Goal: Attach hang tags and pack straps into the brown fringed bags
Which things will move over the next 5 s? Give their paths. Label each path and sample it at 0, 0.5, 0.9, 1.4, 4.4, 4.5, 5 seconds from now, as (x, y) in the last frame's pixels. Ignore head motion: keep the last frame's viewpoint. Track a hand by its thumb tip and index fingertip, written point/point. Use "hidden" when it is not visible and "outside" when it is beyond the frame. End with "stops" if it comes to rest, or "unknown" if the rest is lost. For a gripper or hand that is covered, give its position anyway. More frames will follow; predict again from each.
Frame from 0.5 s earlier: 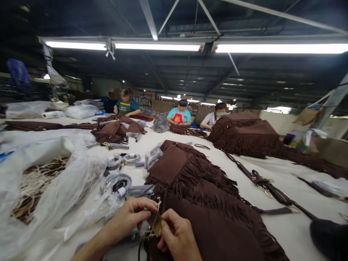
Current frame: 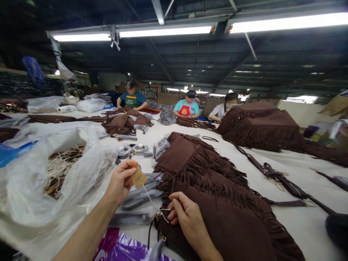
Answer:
brown cardboard hang tag with string: (138, 176) (131, 213) (124, 255) (124, 255) hidden hidden hidden
brown fringed bag: (226, 228) (226, 228) (226, 228) (226, 228) hidden (232, 205) (237, 201)
left hand: (136, 170)/(134, 165) (157, 201)/(156, 202) (155, 221)/(154, 222) (161, 221)/(162, 215) (149, 177)/(147, 181) (155, 186)/(153, 191) (162, 197)/(164, 195)
right hand: (172, 196)/(168, 202) (178, 193)/(175, 195) (182, 192)/(181, 192) (189, 189)/(185, 189) unknown

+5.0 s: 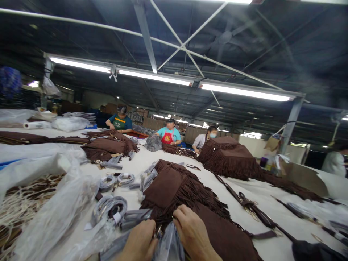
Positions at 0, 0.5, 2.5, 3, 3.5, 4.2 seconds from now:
brown fringed bag: (169, 188) (170, 185) (201, 227) (204, 230) stops
left hand: (152, 242)/(154, 239) (146, 247)/(152, 236) (162, 222)/(165, 218) (107, 228)/(112, 224) (82, 251)/(91, 252) (88, 260)/outside
right hand: (178, 219)/(173, 220) (165, 202)/(160, 203) unknown

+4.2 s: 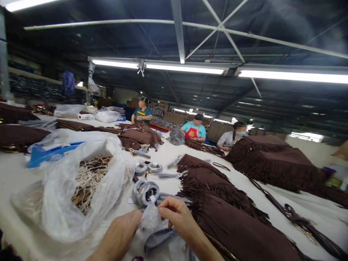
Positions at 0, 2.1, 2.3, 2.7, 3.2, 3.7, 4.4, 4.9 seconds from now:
coiled strap in gray wrap: (146, 194) (142, 186) (144, 183) (173, 179) (192, 204) (184, 219) (198, 235) (203, 255)
left hand: (136, 225)/(139, 230) (152, 199)/(157, 191) (153, 193)/(156, 187) (178, 182)/(180, 176) (204, 209)/(203, 202) (223, 253)/(232, 235) (207, 241)/(222, 228) (212, 239)/(211, 250)

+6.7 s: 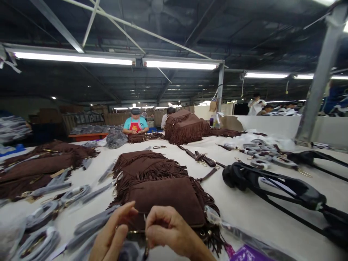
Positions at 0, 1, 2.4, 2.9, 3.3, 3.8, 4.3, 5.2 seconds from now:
coiled strap in gray wrap: (130, 252) (175, 248) hidden outside stops
left hand: (126, 224)/(133, 209) (136, 186)/(135, 194) (143, 191)/(146, 189) unknown
right hand: (145, 233)/(150, 236) (162, 223)/(161, 229) (146, 253)/(144, 255) (146, 230)/(144, 233) (154, 234)/(148, 234) (166, 197)/(156, 196) (174, 189)/(164, 187) (173, 232)/(168, 237)

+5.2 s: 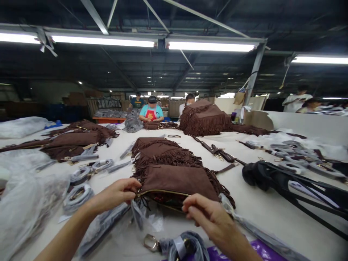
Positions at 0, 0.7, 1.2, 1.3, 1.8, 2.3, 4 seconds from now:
brown fringed bag: (177, 184) (177, 182) (176, 183) (176, 184) (178, 188) (180, 190) (181, 193)
left hand: (136, 197)/(143, 192) (137, 192)/(141, 188) (139, 200)/(141, 199) (139, 199)/(139, 202) (143, 197)/(150, 200) (153, 200)/(154, 207) (116, 210)/(126, 208)
right hand: (190, 208)/(185, 211) (140, 198)/(140, 191) (145, 209)/(147, 196) (158, 206)/(159, 197) (174, 214)/(170, 211) (167, 217)/(163, 220) unknown

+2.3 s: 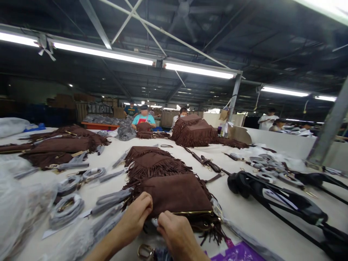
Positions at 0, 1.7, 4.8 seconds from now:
left hand: (151, 208)/(151, 215) (114, 218)/(123, 217) outside

